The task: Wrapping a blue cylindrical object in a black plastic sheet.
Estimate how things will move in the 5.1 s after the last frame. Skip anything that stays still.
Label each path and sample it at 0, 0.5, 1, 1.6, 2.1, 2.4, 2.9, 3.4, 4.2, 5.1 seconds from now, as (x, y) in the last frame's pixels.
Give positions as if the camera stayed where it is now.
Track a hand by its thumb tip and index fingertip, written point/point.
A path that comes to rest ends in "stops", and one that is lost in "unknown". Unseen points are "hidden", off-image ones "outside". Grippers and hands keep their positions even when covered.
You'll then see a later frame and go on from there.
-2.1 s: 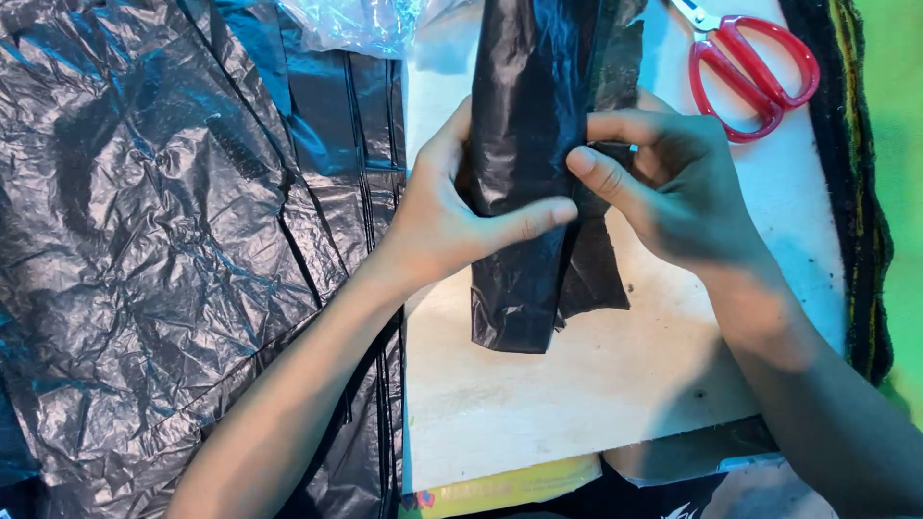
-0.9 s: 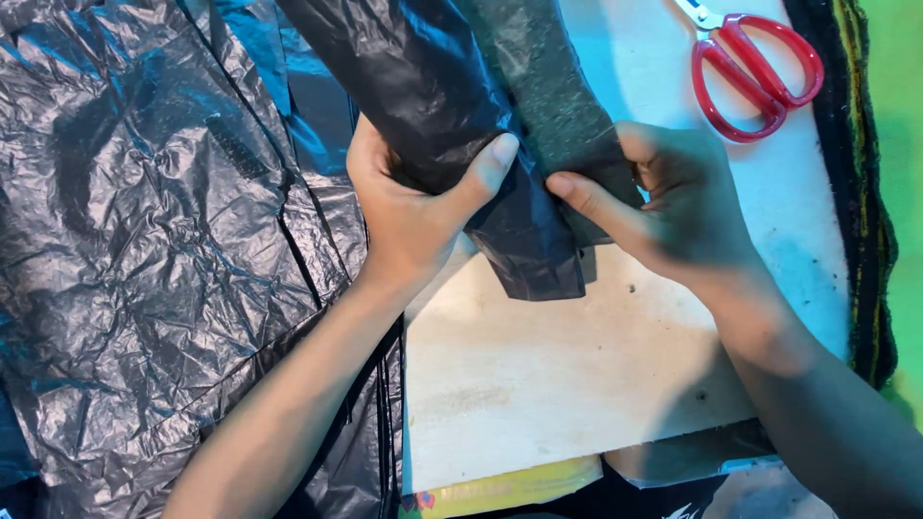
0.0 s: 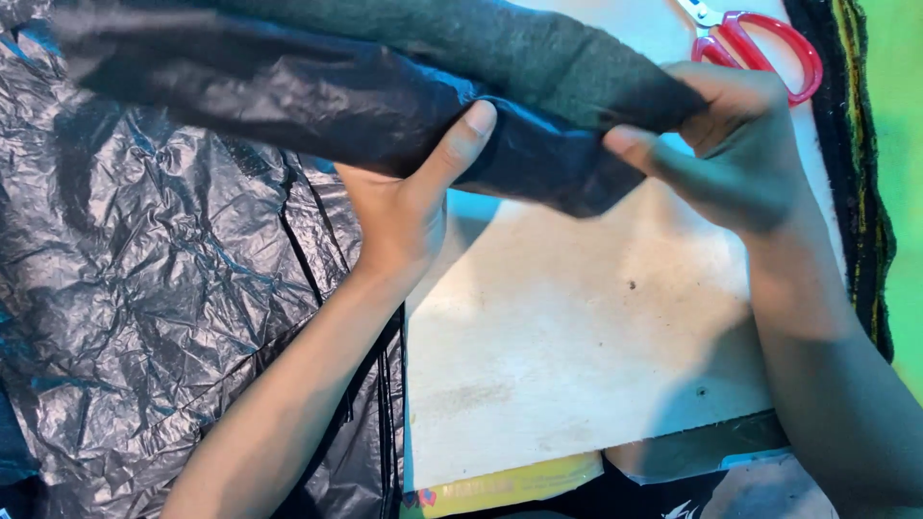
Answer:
cylinder wrapped in black plastic sheet: (382, 94) (550, 179) (567, 261) (558, 265) (513, 138) (508, 133) (511, 137) (505, 137) (493, 134) (500, 154)
left hand: (479, 120)/(448, 120) (575, 252)/(582, 171) (541, 348)/(618, 197) (533, 335)/(607, 200) (550, 192)/(551, 118) (551, 191)/(548, 126) (541, 166)/(530, 111) (540, 165)/(515, 104) (528, 151)/(497, 71) (511, 152)/(496, 86)
right hand: (618, 139)/(612, 109) (612, 182)/(595, 164) (752, 105)/(705, 15) (747, 98)/(698, 114) (628, 175)/(617, 97) (581, 193)/(620, 189) (574, 202)/(645, 207) (569, 162)/(643, 199) (519, 297)/(514, 255) (557, 248)/(569, 225)

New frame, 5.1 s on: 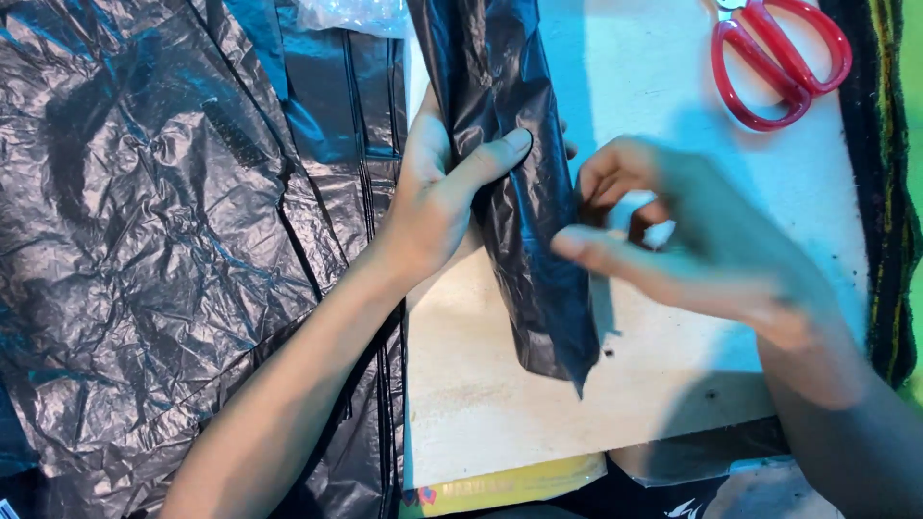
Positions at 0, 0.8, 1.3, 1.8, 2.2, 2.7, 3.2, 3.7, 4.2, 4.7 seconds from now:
cylinder wrapped in black plastic sheet: (505, 144) (526, 141) (485, 126) (437, 103) (415, 100) (429, 103) (460, 122) (589, 181) (610, 187) (610, 223)
left hand: (517, 143)/(502, 72) (542, 150)/(547, 109) (473, 89)/(502, 62) (394, 73)/(389, 13) (361, 78)/(352, 38) (367, 74)/(369, 39) (437, 86)/(441, 49) (576, 227)/(618, 187) (582, 255)/(615, 188) (587, 281)/(635, 223)
right hand: (564, 243)/(576, 219) (509, 278)/(520, 186) (554, 372)/(647, 316) (565, 250)/(614, 266) (551, 211)/(552, 217) (555, 194)/(610, 121) (619, 292)/(579, 170) (752, 49)/(718, 28) (802, 48)/(758, 4) (797, 52)/(762, 86)

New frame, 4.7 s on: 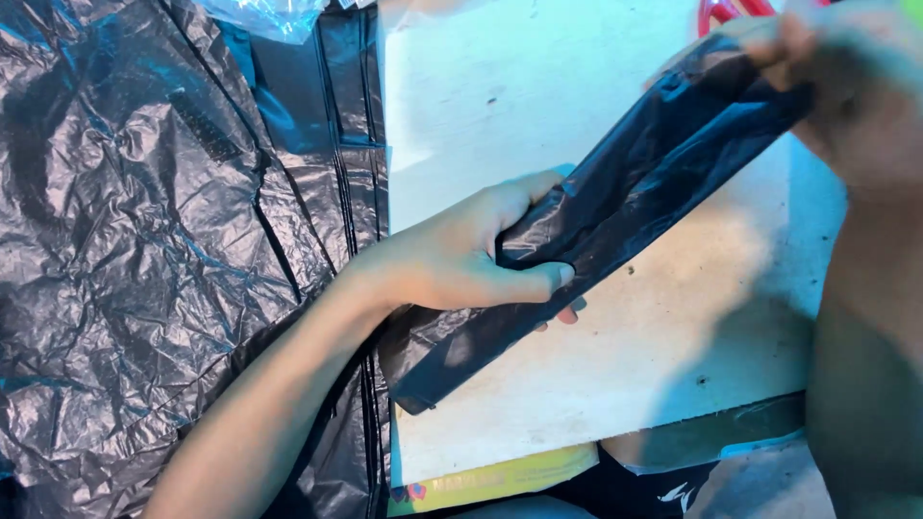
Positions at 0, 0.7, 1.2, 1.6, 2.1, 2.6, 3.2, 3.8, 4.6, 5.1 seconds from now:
cylinder wrapped in black plastic sheet: (598, 216) (590, 223) (596, 214) (480, 119) (467, 112) (467, 111) (468, 113) (476, 120) (463, 118) (594, 197)
left hand: (574, 277)/(623, 217) (575, 277)/(622, 221) (568, 258)/(611, 197) (484, 112)/(491, 46) (467, 100)/(472, 36) (463, 107)/(477, 44) (469, 109)/(485, 36) (476, 116)/(494, 50) (451, 105)/(457, 49) (564, 256)/(598, 199)
right hand: (786, 39)/(751, 75) (719, 55)/(687, 55) (837, 8)/(794, 20) (522, 276)/(514, 265) (507, 249)/(534, 265) (504, 242)/(526, 263) (499, 258)/(515, 273) (503, 242)/(518, 253) (585, 341)/(578, 333) (721, 17)/(729, 66)

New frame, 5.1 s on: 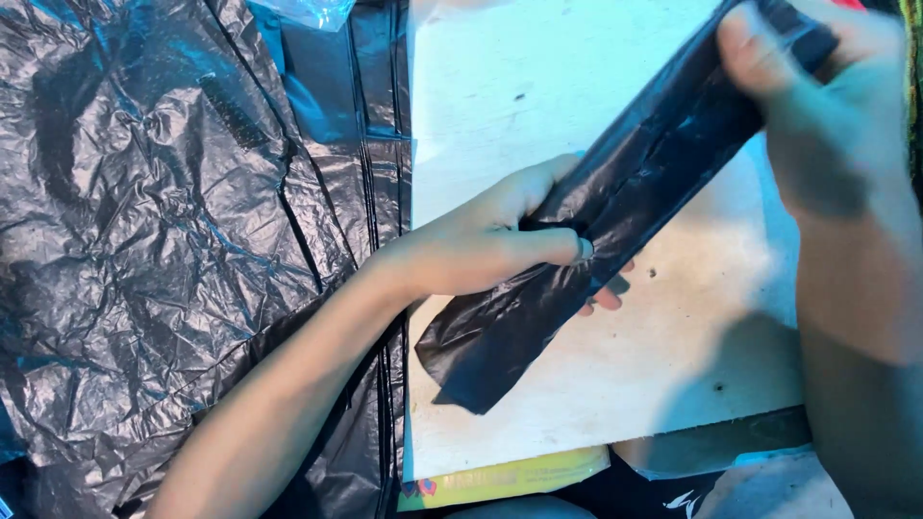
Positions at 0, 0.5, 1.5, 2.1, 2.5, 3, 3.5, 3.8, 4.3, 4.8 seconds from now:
cylinder wrapped in black plastic sheet: (620, 195) (526, 123) (518, 117) (507, 116) (556, 130) (595, 132) (611, 154) (610, 140) (590, 78) (571, 73)
left hand: (594, 252)/(628, 196) (523, 114)/(530, 49) (516, 107)/(527, 37) (505, 101)/(526, 37) (547, 147)/(560, 83) (555, 146)/(567, 32) (571, 163)/(565, 145) (567, 147)/(567, 113) (564, 118)/(528, 146) (545, 111)/(551, 71)
right hand: (758, 17)/(763, 67) (543, 265)/(552, 257) (534, 252)/(570, 242) (580, 328)/(601, 319) (656, 131)/(654, 159) (650, 156)/(599, 103) (652, 228)/(648, 164) (637, 199)/(644, 147) (581, 160)/(575, 86) (574, 142)/(562, 148)

